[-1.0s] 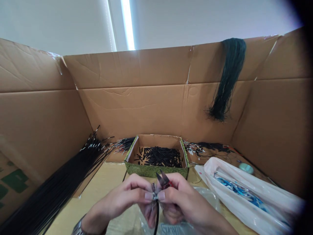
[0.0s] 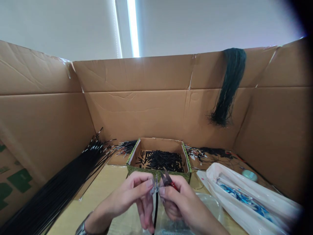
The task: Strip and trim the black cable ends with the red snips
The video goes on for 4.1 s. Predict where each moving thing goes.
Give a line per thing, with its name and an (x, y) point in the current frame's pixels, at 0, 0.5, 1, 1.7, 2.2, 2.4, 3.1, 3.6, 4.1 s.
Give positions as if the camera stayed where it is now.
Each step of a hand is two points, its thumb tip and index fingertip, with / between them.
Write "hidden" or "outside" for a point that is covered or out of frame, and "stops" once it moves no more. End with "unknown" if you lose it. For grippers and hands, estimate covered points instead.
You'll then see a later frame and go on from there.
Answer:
red snips: (168, 181) (178, 175) (171, 177) (177, 177) (177, 180) (177, 178) (173, 170) (171, 169) (183, 164)
black cable: (156, 208) (162, 203) (162, 199) (164, 192) (162, 189) (163, 191) (167, 198) (165, 204) (168, 192)
left hand: (153, 180)/(155, 197) (152, 171)/(156, 202) (163, 188)/(164, 214) (166, 192)/(166, 216) (163, 191)/(164, 212) (161, 190)/(160, 212) (163, 186)/(164, 206) (146, 175)/(153, 191) (173, 195)/(172, 192)
right hand: (157, 187)/(163, 193) (165, 175)/(169, 185) (165, 179)/(165, 191) (165, 174)/(164, 183) (162, 180)/(165, 187) (163, 180)/(169, 191) (164, 177)/(172, 186) (163, 173)/(167, 180) (171, 165)/(176, 173)

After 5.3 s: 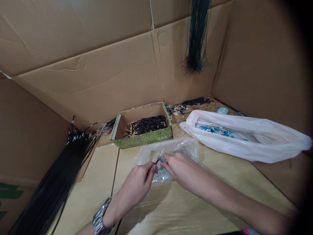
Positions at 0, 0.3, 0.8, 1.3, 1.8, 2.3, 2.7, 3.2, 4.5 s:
right hand: (165, 164)/(165, 168) (166, 165)/(165, 170) (168, 165)/(165, 170) (169, 163)/(168, 165) (173, 167)/(168, 174) (171, 165)/(167, 169) (170, 164)/(166, 169) (170, 163)/(168, 166) (166, 163)/(164, 167)

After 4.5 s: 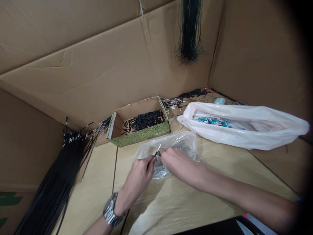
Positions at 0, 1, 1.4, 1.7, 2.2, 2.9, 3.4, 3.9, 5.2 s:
red snips: (160, 153) (162, 154) (164, 152) (161, 153) (170, 137) (149, 131) (149, 131) (146, 137) (151, 136)
black cable: (155, 155) (155, 156) (153, 153) (157, 156) (147, 145) (130, 143) (128, 140) (126, 143) (131, 140)
left hand: (155, 159)/(156, 169) (155, 159)/(157, 168) (153, 157)/(157, 168) (156, 159)/(156, 173) (147, 149)/(154, 157) (124, 147)/(139, 159) (125, 142)/(135, 150) (121, 146)/(133, 152) (129, 140)/(137, 151)
right hand: (165, 158)/(163, 162) (168, 158)/(165, 163) (167, 154)/(166, 157) (171, 160)/(166, 165) (153, 139)/(154, 138) (129, 134)/(136, 139) (133, 136)/(135, 136) (131, 142)/(127, 143) (137, 139)/(140, 155)

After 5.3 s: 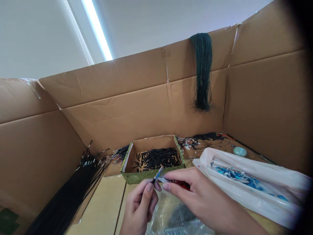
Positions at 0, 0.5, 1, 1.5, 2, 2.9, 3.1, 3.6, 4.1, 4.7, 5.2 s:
red snips: (175, 183) (173, 182) (178, 176) (172, 185) (172, 188) (169, 191) (169, 192) (173, 187) stops
black cable: (154, 181) (154, 187) (147, 183) (153, 188) (152, 190) (148, 188) (148, 188) (153, 196) (154, 195) (154, 194) (155, 197)
left hand: (152, 183)/(157, 197) (152, 188)/(158, 203) (147, 186)/(156, 194) (151, 190)/(159, 202) (151, 193)/(160, 204) (145, 190)/(152, 206) (146, 191)/(153, 206) (155, 195)/(162, 210) (153, 196)/(159, 210) (153, 195)/(160, 199) (153, 200)/(162, 212)
right hand: (164, 184)/(163, 193) (160, 186)/(159, 185) (160, 175)/(162, 179) (153, 184)/(157, 190) (157, 188)/(159, 192) (155, 192)/(152, 203) (157, 194)/(153, 205) (152, 188)/(159, 197) (156, 189)/(163, 200) (156, 187)/(163, 198) (154, 190)/(162, 198)

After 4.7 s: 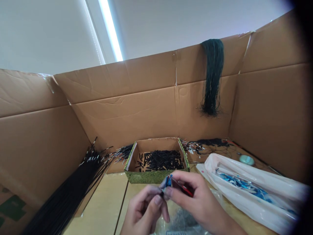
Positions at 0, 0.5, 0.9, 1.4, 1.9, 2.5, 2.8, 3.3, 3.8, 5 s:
red snips: (182, 187) (181, 189) (179, 191) (265, 185) (208, 210) (192, 210) (192, 217) (183, 213) (195, 218) (190, 214)
black cable: (162, 194) (163, 197) (158, 201) (164, 182) (168, 195) (172, 204) (174, 203) (177, 202) (173, 203) (178, 208)
left hand: (161, 194)/(167, 199) (161, 199)/(169, 213) (156, 200)/(156, 221) (165, 187)/(168, 193) (170, 199)/(172, 206) (177, 211)/(177, 216) (176, 210)/(176, 216) (172, 212)/(175, 217) (177, 206)/(176, 213) (179, 215)/(178, 222)
right hand: (165, 187)/(171, 199) (163, 190)/(170, 198) (161, 189)/(165, 194) (262, 186)/(262, 190) (196, 208)/(197, 217) (181, 206)/(179, 209) (188, 216)/(177, 202) (178, 214)/(180, 210) (192, 216)/(193, 222) (187, 214)/(185, 217)

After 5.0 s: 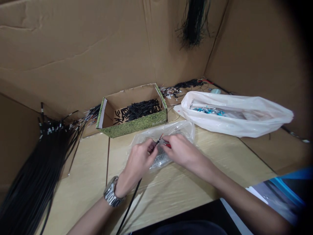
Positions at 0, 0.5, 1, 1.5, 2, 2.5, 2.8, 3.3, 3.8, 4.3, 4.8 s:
red snips: (166, 144) (171, 139) (176, 128) (166, 126) (151, 134) (150, 135) (153, 126) (147, 144) (151, 136) (156, 126) (157, 129)
black cable: (156, 144) (151, 138) (151, 139) (135, 136) (118, 134) (115, 136) (126, 136) (124, 137) (123, 138) (118, 142) (118, 140)
left hand: (156, 148)/(156, 152) (154, 139)/(154, 145) (153, 140)/(156, 142) (134, 139)/(140, 143) (118, 137)/(128, 142) (113, 138)/(129, 142) (125, 139)/(132, 145) (123, 140)/(135, 145) (117, 140)/(133, 147) (118, 147)/(131, 153) (117, 148)/(122, 140)
right hand: (163, 145)/(162, 147) (167, 141)/(168, 143) (158, 127)/(162, 130) (144, 121)/(149, 132) (144, 132)/(128, 129) (135, 131)/(124, 132) (137, 127)/(139, 135) (139, 137)/(130, 136) (143, 148)/(128, 140) (135, 142)/(116, 133) (128, 130)/(148, 142)

